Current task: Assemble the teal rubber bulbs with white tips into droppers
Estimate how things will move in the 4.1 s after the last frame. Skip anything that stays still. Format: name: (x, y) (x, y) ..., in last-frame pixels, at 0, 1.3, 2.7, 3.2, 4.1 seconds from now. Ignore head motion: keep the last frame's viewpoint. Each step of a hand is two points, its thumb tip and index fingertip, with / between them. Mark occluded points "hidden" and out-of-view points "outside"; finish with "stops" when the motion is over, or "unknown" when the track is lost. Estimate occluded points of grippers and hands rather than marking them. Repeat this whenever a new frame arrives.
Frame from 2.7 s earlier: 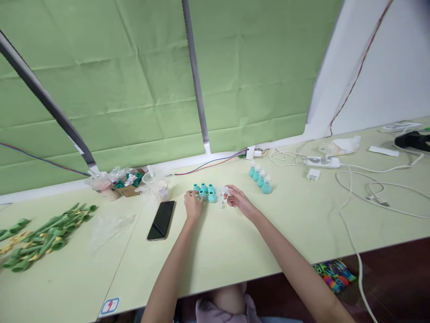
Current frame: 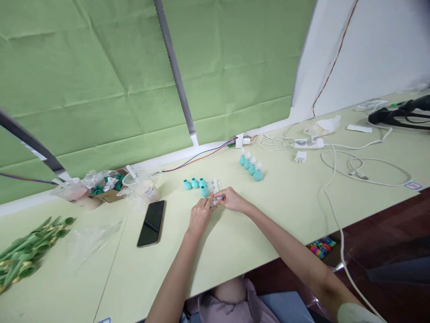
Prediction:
teal rubber bulb: hidden (207, 202) (210, 204) (209, 198) (231, 174)
white dropper tip with clear cap: (217, 199) (216, 196) (218, 198) (219, 190) (239, 169)
left hand: (215, 206)/(213, 193) (211, 203)/(210, 197) (215, 203)/(214, 198) (199, 197)/(198, 188) (173, 196)/(175, 194)
right hand: (215, 203)/(213, 204) (217, 198)/(212, 198) (217, 200)/(212, 201) (206, 206)/(201, 193) (227, 176)/(228, 171)

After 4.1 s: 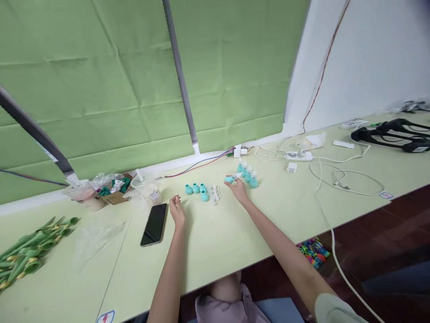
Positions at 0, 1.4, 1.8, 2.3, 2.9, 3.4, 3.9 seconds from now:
white dropper tip with clear cap: (237, 176) (231, 165) stops
white dropper tip: (215, 200) (215, 200) (215, 200) (214, 201) (201, 197) (202, 199) (204, 201)
left hand: (176, 197)/(178, 196) (187, 198)/(188, 197) (193, 199)/(192, 194) (196, 198)/(194, 193) (202, 200)/(201, 195) unknown
right hand: (226, 182)/(227, 177) (203, 195)/(202, 192) (199, 197)/(196, 190) (213, 204)/(210, 201) (220, 189)/(219, 186) (225, 192)/(224, 191) (224, 194)/(225, 194)

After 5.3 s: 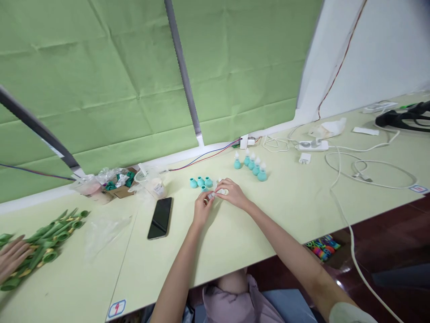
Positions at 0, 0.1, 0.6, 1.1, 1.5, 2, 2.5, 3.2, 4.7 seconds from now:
white dropper tip: (210, 196) (211, 196) (211, 196) (213, 197) (210, 196) (212, 195) (211, 197) (195, 195) (200, 196)
clear dropper cap: (218, 192) (218, 192) (218, 193) (217, 193) (217, 193) hidden hidden (232, 180) hidden
left hand: (214, 197)/(214, 193) (215, 197)/(215, 193) (216, 198)/(216, 195) (214, 197)/(217, 195) (211, 195)/(213, 194) (213, 195)/(214, 190) (212, 196)/(211, 187) (198, 193)/(198, 189) (201, 195)/(204, 192)
right hand: (215, 194)/(215, 193) (215, 195)/(214, 194) (215, 196)/(214, 195) (214, 200)/(213, 195) (216, 194)/(213, 192) (214, 196)/(210, 185) (214, 200)/(210, 192) (230, 181)/(230, 179) (228, 187)/(227, 188)

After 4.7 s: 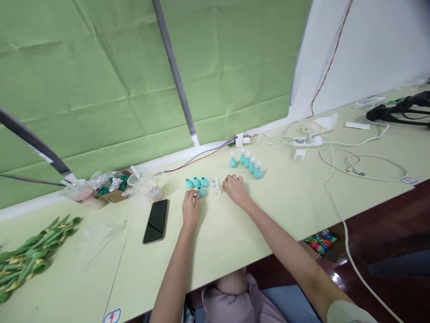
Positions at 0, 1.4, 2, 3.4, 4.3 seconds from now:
white dropper tip: (196, 196) (207, 195) (207, 192) (209, 196) (209, 196)
left hand: (196, 196)/(200, 193) (209, 197)/(203, 188) (208, 196)/(206, 192) (207, 200)/(209, 196) (207, 203)/(211, 197)
right hand: (224, 187)/(224, 188) (210, 192)/(210, 191) (211, 195)/(210, 194) stops

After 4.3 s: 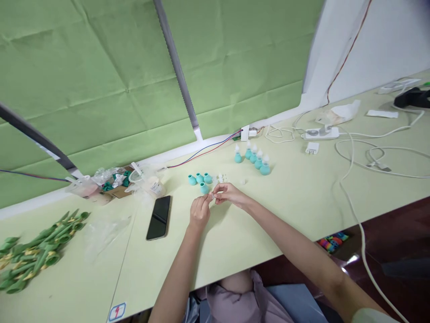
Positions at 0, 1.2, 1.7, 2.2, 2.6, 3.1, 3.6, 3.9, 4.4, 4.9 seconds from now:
white dropper tip: (212, 195) (214, 192) (204, 189) (207, 192) (209, 191) (209, 193) (212, 196) (213, 196) (211, 193) (215, 190)
clear dropper cap: (245, 181) (245, 181) (242, 181) (215, 192) (217, 189) (217, 191) (218, 193) (219, 193) (217, 191) (218, 183)
left hand: (210, 202)/(213, 195) (212, 197)/(214, 190) (205, 189)/(203, 185) (209, 192)/(208, 187) (210, 193)/(210, 189) (211, 194)/(211, 190) (207, 198)/(213, 194) (208, 199)/(213, 194) (211, 195)/(212, 189) (206, 192)/(201, 186)
right hand: (214, 197)/(214, 195) (216, 191)/(214, 192) (241, 185)/(239, 180) (216, 197)/(210, 190) (215, 193)/(212, 189) (216, 195)/(213, 191) (216, 196)/(213, 194) (215, 197)/(213, 194) (214, 196)/(213, 192) (218, 186)/(215, 183)

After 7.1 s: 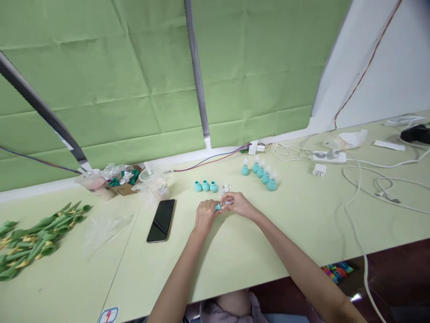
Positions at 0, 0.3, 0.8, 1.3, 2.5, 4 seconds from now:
teal rubber bulb: (218, 207) (215, 203) (219, 198) (238, 187) (252, 174) (250, 176)
white dropper tip: (224, 205) (223, 199) (219, 191) (241, 179) (251, 167) (250, 169)
clear dropper cap: (229, 203) (227, 195) (219, 186) (241, 174) (251, 164) (250, 165)
white dropper tip: (226, 188) (226, 188) (226, 188) (226, 188) (226, 188) (219, 200)
left hand: (223, 208)/(219, 204) (215, 201)/(208, 187) (201, 198)/(199, 187) (195, 194)/(196, 190) (200, 194)/(202, 193) (220, 205)/(219, 197)
right hand: (222, 208)/(221, 202) (224, 203)/(226, 177) (218, 203)/(216, 193) (235, 186)/(237, 182) (251, 176)/(254, 167) (218, 196)/(220, 194)

